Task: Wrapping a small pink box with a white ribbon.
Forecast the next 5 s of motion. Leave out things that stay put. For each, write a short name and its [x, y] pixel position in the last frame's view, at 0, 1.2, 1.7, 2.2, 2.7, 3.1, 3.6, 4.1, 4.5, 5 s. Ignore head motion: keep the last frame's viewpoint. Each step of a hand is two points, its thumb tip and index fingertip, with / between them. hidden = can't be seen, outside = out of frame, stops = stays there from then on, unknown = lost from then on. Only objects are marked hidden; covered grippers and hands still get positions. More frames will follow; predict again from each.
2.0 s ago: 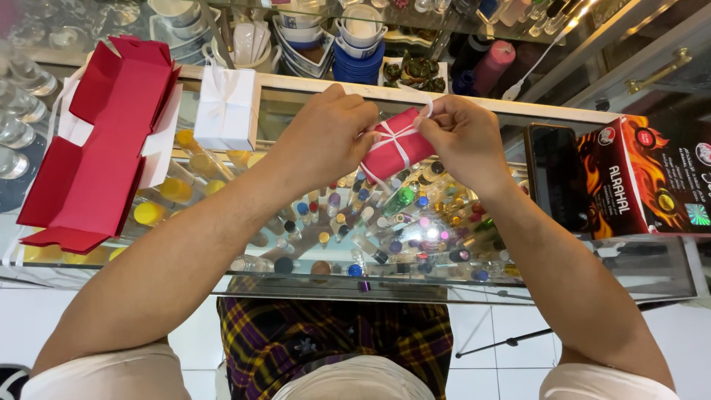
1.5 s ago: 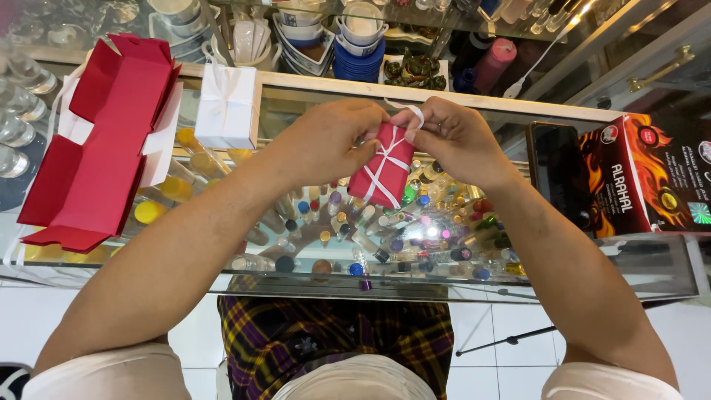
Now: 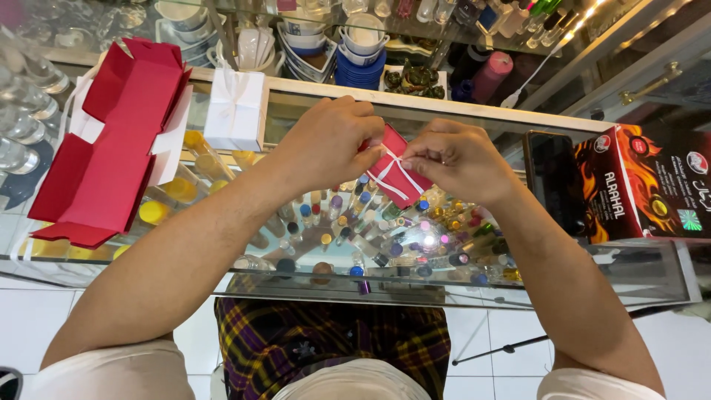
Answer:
left hand: [377, 149]/[366, 147] [375, 147]/[377, 151] [386, 167]/[384, 166] [391, 168]/[402, 169] [392, 166]/[403, 166] [391, 162]/[403, 163] [395, 165]/[404, 162] [392, 156]/[395, 139] [390, 155]/[392, 135] [366, 149]/[374, 150]
right hand: [410, 165]/[408, 159] [410, 165]/[410, 160] [408, 162]/[407, 159] [412, 157]/[410, 154] [411, 158]/[407, 156] [412, 159]/[408, 154] [407, 162]/[410, 158] [410, 156]/[407, 153] [419, 158]/[422, 155] [420, 159]/[414, 155]

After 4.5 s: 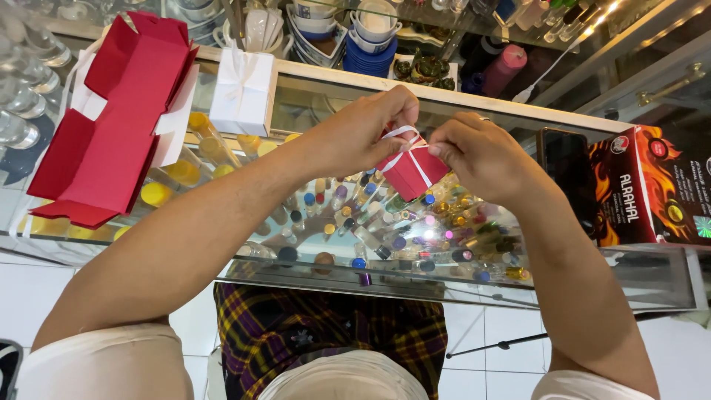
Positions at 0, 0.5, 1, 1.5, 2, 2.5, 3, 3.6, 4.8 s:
thin white ribbon: [408, 146] [409, 149] [413, 153] [414, 164] [415, 154] [415, 151] [411, 145] [408, 148] [403, 140]
left hand: [405, 145]/[409, 124] [380, 138]/[389, 139] [386, 149]/[379, 150] [401, 173]/[408, 171] [409, 156]/[417, 150] [410, 159]/[416, 148] [408, 153]/[403, 122] [406, 153]/[403, 126] [400, 133]/[398, 109]
right hand: [433, 150]/[437, 147] [435, 151]/[428, 146] [437, 154]/[431, 156] [435, 155]/[431, 153] [435, 157]/[437, 157] [425, 157]/[424, 153] [411, 153]/[420, 141] [407, 152]/[409, 137] [424, 143]/[440, 137]

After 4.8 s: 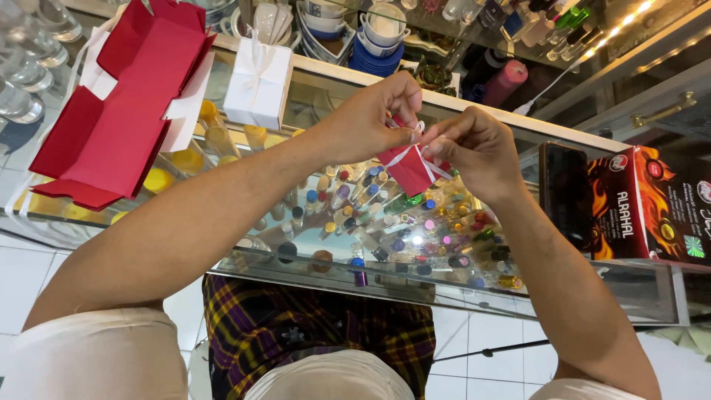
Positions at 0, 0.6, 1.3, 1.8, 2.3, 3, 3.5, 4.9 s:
left hand: [414, 136]/[415, 112] [411, 139]/[412, 107] [411, 132]/[413, 104] [411, 133]/[403, 100] [407, 140]/[410, 119] [415, 139]/[411, 120] [413, 136]/[414, 120] [410, 142]/[399, 143]
right hand: [436, 147]/[452, 143] [429, 131]/[442, 123] [429, 135]/[431, 121] [430, 136]/[430, 127] [414, 140]/[418, 138] [425, 140]/[423, 138] [425, 146]/[423, 144] [424, 147]/[417, 145]

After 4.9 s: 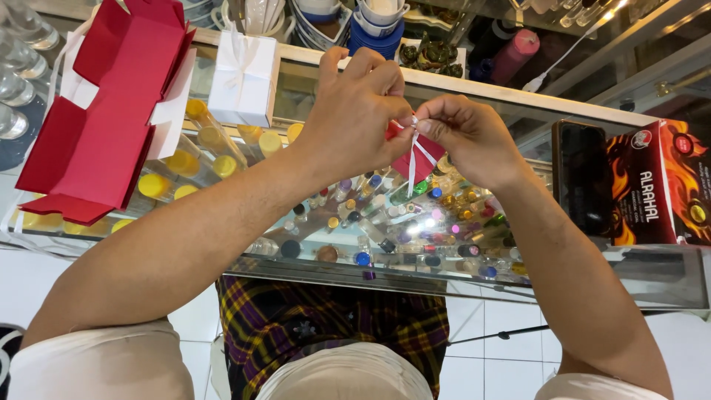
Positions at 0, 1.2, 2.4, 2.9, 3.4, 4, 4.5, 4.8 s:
small pink gift box: [414, 150] [410, 142] [410, 141] [411, 136] [407, 124] [407, 120] [404, 121] [396, 124]
thin white ribbon: [414, 133] [407, 131] [409, 131] [410, 129] [406, 120] [404, 115] [404, 117] [396, 116]
left hand: [407, 123]/[395, 125] [384, 142]/[374, 137] [388, 131]/[370, 126] [395, 104]/[393, 74] [376, 157]/[395, 94] [387, 154]/[399, 90] [378, 163]/[390, 72] [355, 115]/[393, 60]
right hand: [424, 127]/[417, 125] [431, 134]/[436, 124] [433, 130]/[437, 117] [464, 98]/[457, 81] [423, 166]/[435, 77] [419, 155]/[422, 90] [417, 139]/[430, 93] [438, 150]/[429, 101]

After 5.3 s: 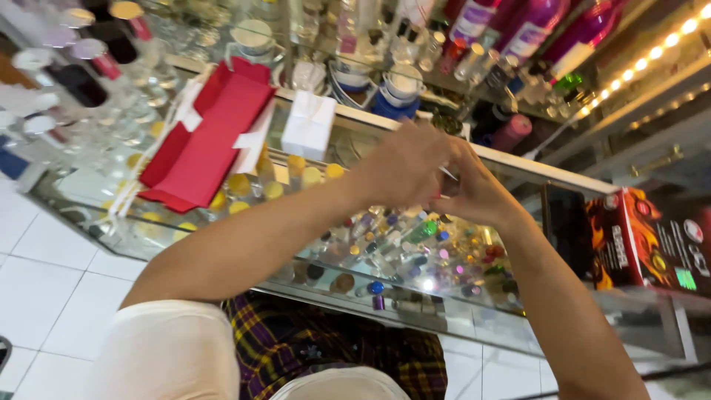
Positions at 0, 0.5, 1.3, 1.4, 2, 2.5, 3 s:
small pink gift box: [435, 181] [364, 147] [330, 136] stops
thin white ribbon: [448, 173] [366, 140] [332, 128] stops
left hand: [432, 178]/[452, 159] [442, 236]/[453, 211] [439, 226]/[435, 202] [443, 227]/[438, 201] [450, 211]/[442, 183] [295, 169]/[301, 160] [217, 181]/[223, 168]
right hand: [419, 212]/[428, 154] [384, 176]/[388, 125] [346, 172]/[352, 140] [344, 173]/[349, 140] [385, 141]/[369, 131] [378, 148]/[374, 129] [376, 142]/[380, 122]

